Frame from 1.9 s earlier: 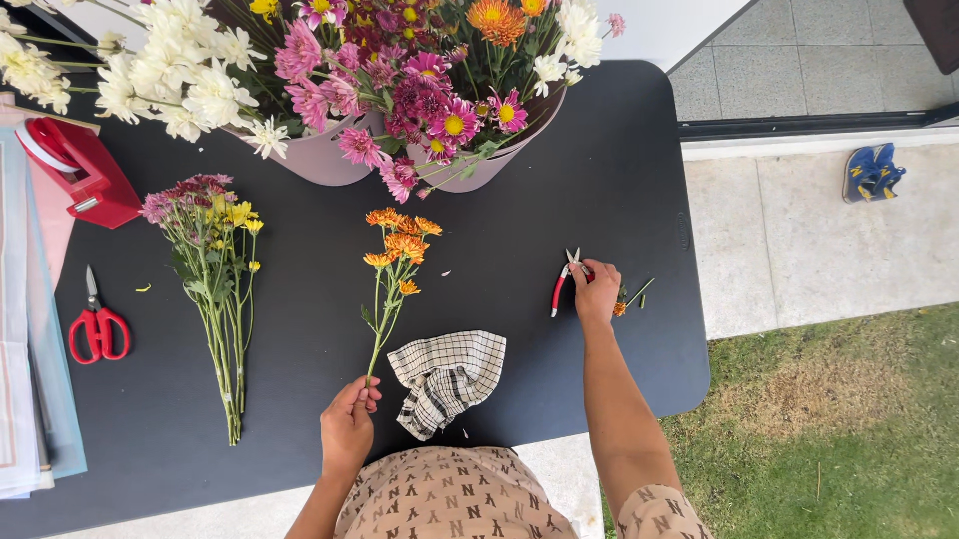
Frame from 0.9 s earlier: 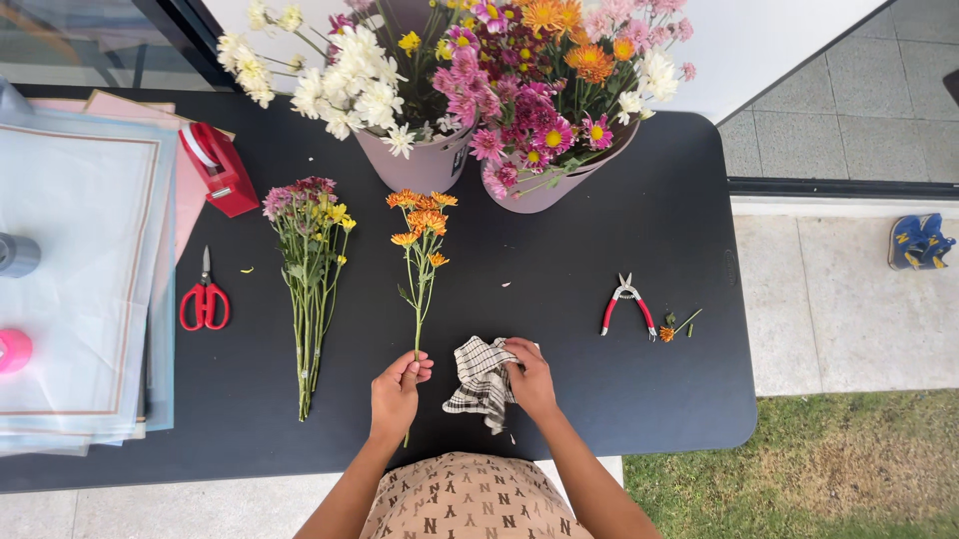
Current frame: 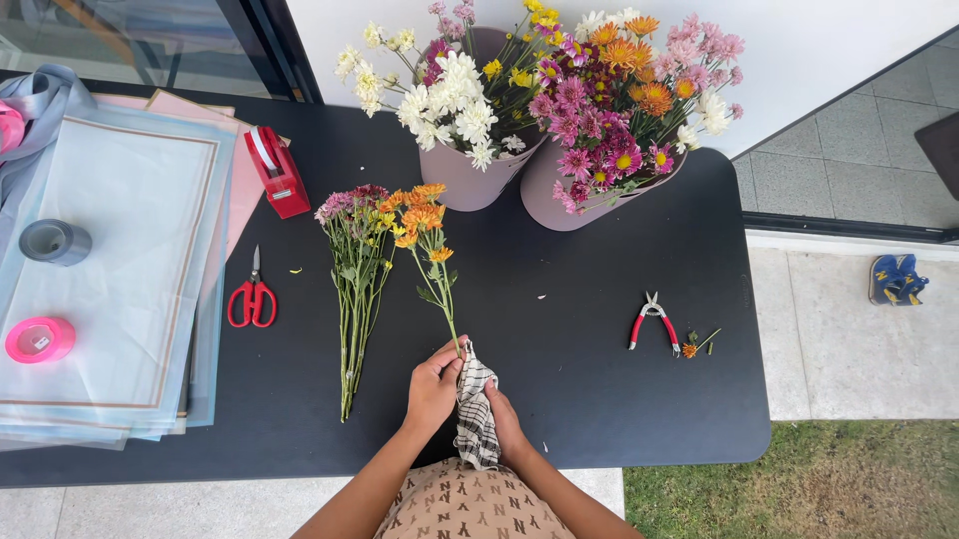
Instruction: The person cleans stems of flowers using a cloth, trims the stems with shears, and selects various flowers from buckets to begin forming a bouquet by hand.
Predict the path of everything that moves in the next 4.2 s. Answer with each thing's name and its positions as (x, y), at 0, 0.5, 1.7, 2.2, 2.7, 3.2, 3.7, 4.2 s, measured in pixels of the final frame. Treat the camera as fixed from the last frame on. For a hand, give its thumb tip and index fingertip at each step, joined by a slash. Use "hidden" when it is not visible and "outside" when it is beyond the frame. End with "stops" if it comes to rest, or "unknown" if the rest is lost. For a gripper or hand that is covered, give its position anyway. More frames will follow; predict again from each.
orange chrysanthemum stem: (433, 269) (432, 271) (433, 299) (443, 297) stops
checkered cloth: (475, 407) (475, 415) (577, 391) (528, 396) (526, 395) (493, 353) stops
left hand: (457, 362)/(470, 347) (453, 359)/(470, 360) (438, 363)/(440, 367) (440, 360)/(438, 355) (443, 365)/(433, 360) (437, 361)/(431, 368) (391, 298)/(397, 301) (324, 272)/(335, 275)
right hand: (490, 376)/(466, 376) (489, 385)/(470, 383) (607, 376)/(600, 375) (541, 378)/(552, 379) (516, 383)/(544, 371) (506, 393)/(532, 371) (511, 381)/(530, 366) (482, 347)/(499, 328)

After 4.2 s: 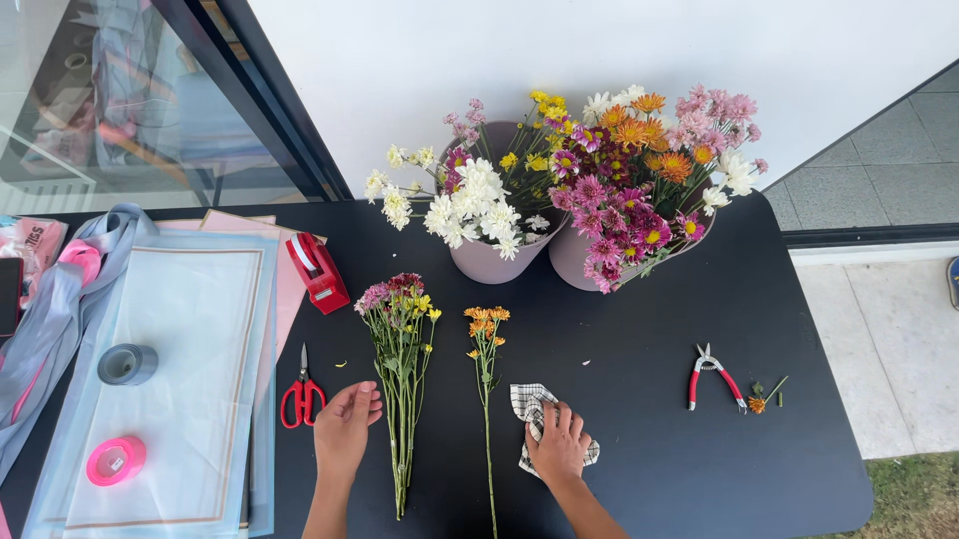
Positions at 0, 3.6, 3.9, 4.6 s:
magenta daisy flower stem: (456, 168) (467, 185) (474, 189) (526, 175)
left hand: (366, 386)/(376, 384) (455, 187)/(459, 182) (461, 196)/(469, 205) (507, 183)/(518, 172)

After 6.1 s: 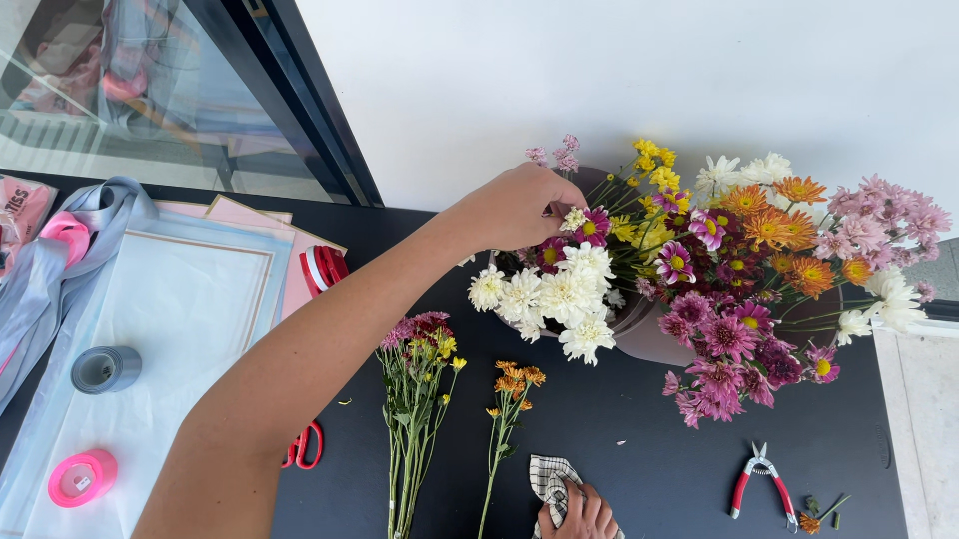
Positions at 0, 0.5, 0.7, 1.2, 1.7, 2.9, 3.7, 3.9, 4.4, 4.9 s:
magenta daisy flower stem: (577, 237) (540, 241) (542, 253) (553, 212) (573, 177) (612, 185) (590, 204) (602, 206) (581, 199) (602, 197)
left hand: (554, 221)/(579, 217) (518, 232)/(565, 222) (525, 254)/(536, 254) (555, 202)/(553, 208) (597, 150)/(564, 160) (626, 165)/(610, 165) (618, 242)/(617, 135) (581, 253)/(580, 169) (580, 257)/(564, 171) (532, 238)/(556, 178)
right hand: (548, 502)/(568, 481) (549, 502)/(568, 482) (546, 502)/(568, 483) (548, 502)/(568, 482) (546, 501)/(566, 481) (587, 442)/(594, 412) (603, 241)/(609, 235) (602, 243)/(608, 239) (589, 239)/(596, 230) (597, 239)/(607, 228)

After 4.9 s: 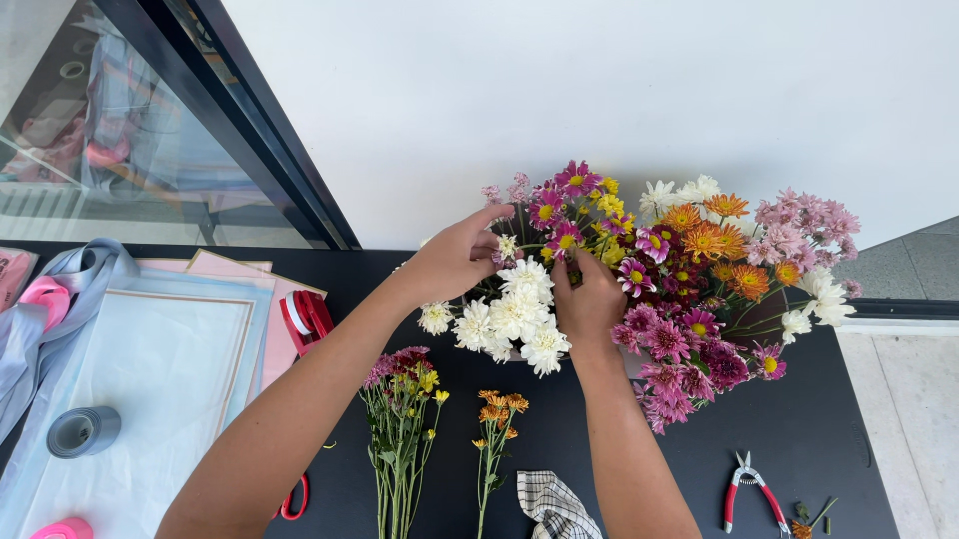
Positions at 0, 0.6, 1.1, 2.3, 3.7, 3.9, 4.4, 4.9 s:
magenta daisy flower stem: (562, 225) (546, 240) (549, 247) outside outside outside outside outside
left hand: (495, 265)/(513, 209) (485, 253)/(497, 201) (486, 256)/(500, 199) outside/(701, 501) outside outside outside outside
right hand: (561, 263)/(570, 252) (566, 268)/(565, 249) (555, 262)/(555, 251) (907, 447)/(874, 411) outside outside outside outside

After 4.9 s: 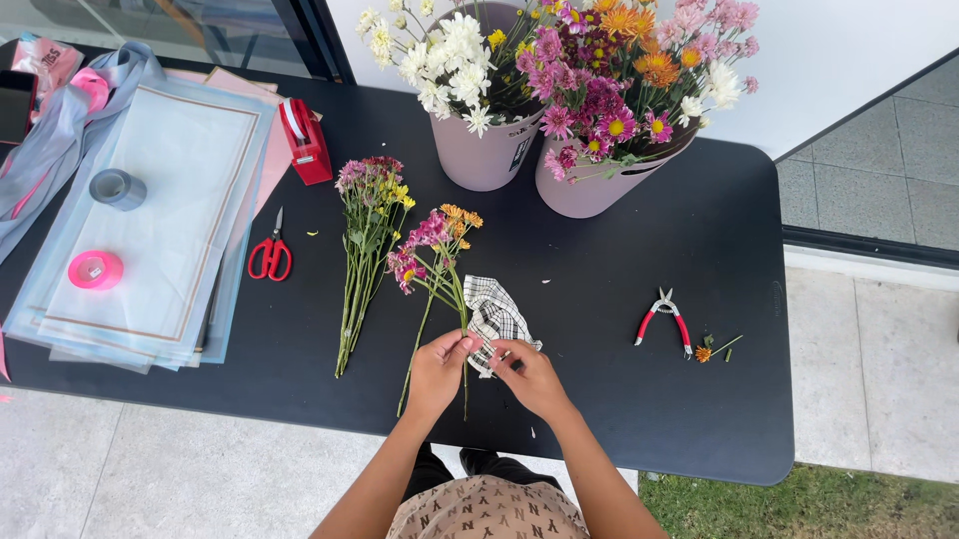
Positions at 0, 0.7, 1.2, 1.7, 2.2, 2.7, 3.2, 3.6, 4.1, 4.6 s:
checkered cloth: (496, 319) (503, 342) (473, 401) (487, 402) (483, 395) (493, 408) (493, 370) (488, 404) (489, 419) (544, 371)
magenta daisy flower stem: (447, 284) (426, 288) (432, 283) (426, 278) (424, 270) (395, 268) (391, 268) (393, 279) (405, 281) (385, 260)
left hand: (470, 339)/(479, 332) (454, 340)/(464, 337) (464, 337)/(473, 333) (464, 329)/(473, 324) (458, 318)/(466, 314) (435, 306)/(444, 301) (428, 309)/(436, 302) (437, 318)/(445, 312) (444, 324)/(451, 318) (415, 312)/(420, 306)
right hand: (490, 360)/(491, 344) (512, 348)/(514, 338) (472, 368)/(475, 348) (488, 372)/(489, 360) (495, 375)/(508, 372) (504, 377)/(522, 384) (514, 358)/(527, 368) (498, 363)/(497, 375) (504, 375)/(504, 384) (574, 358)/(557, 355)

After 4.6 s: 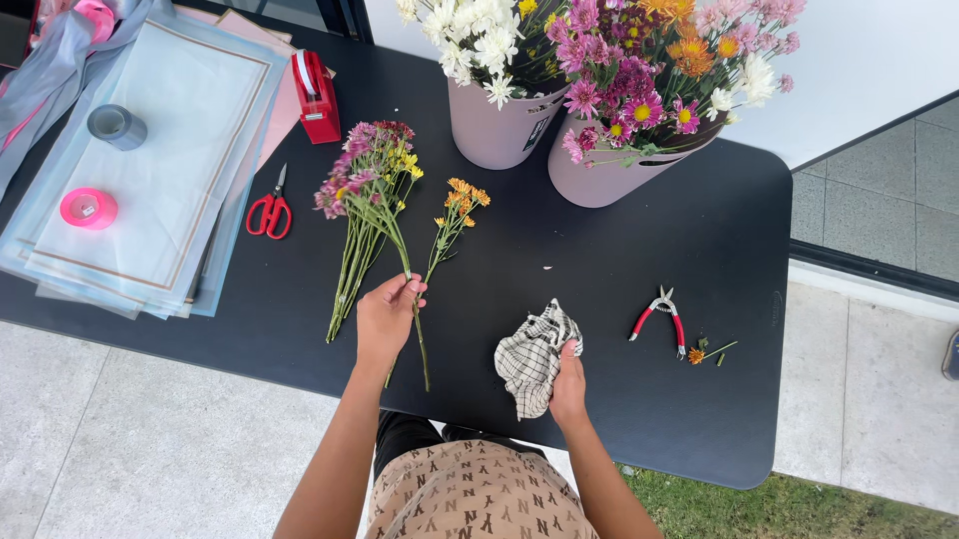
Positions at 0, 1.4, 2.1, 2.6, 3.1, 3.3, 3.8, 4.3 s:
checkered cloth: (535, 356) (555, 359) stops
magenta daisy flower stem: (387, 228) (427, 224) (439, 234) stops
left hand: (412, 283)/(418, 277) (423, 264)/(421, 269) (434, 277)/(431, 272) (436, 277)/(431, 272) (444, 286)/(433, 287) (436, 309)/(427, 310) (430, 319)/(432, 317) (434, 318)/(436, 317)
right hand: (568, 346)/(551, 342) (433, 351)/(438, 343) (411, 341)/(418, 340) (409, 332)/(417, 341) (409, 339)/(419, 347) (412, 339)/(418, 347) (416, 338)/(422, 345) (419, 336)/(420, 340)

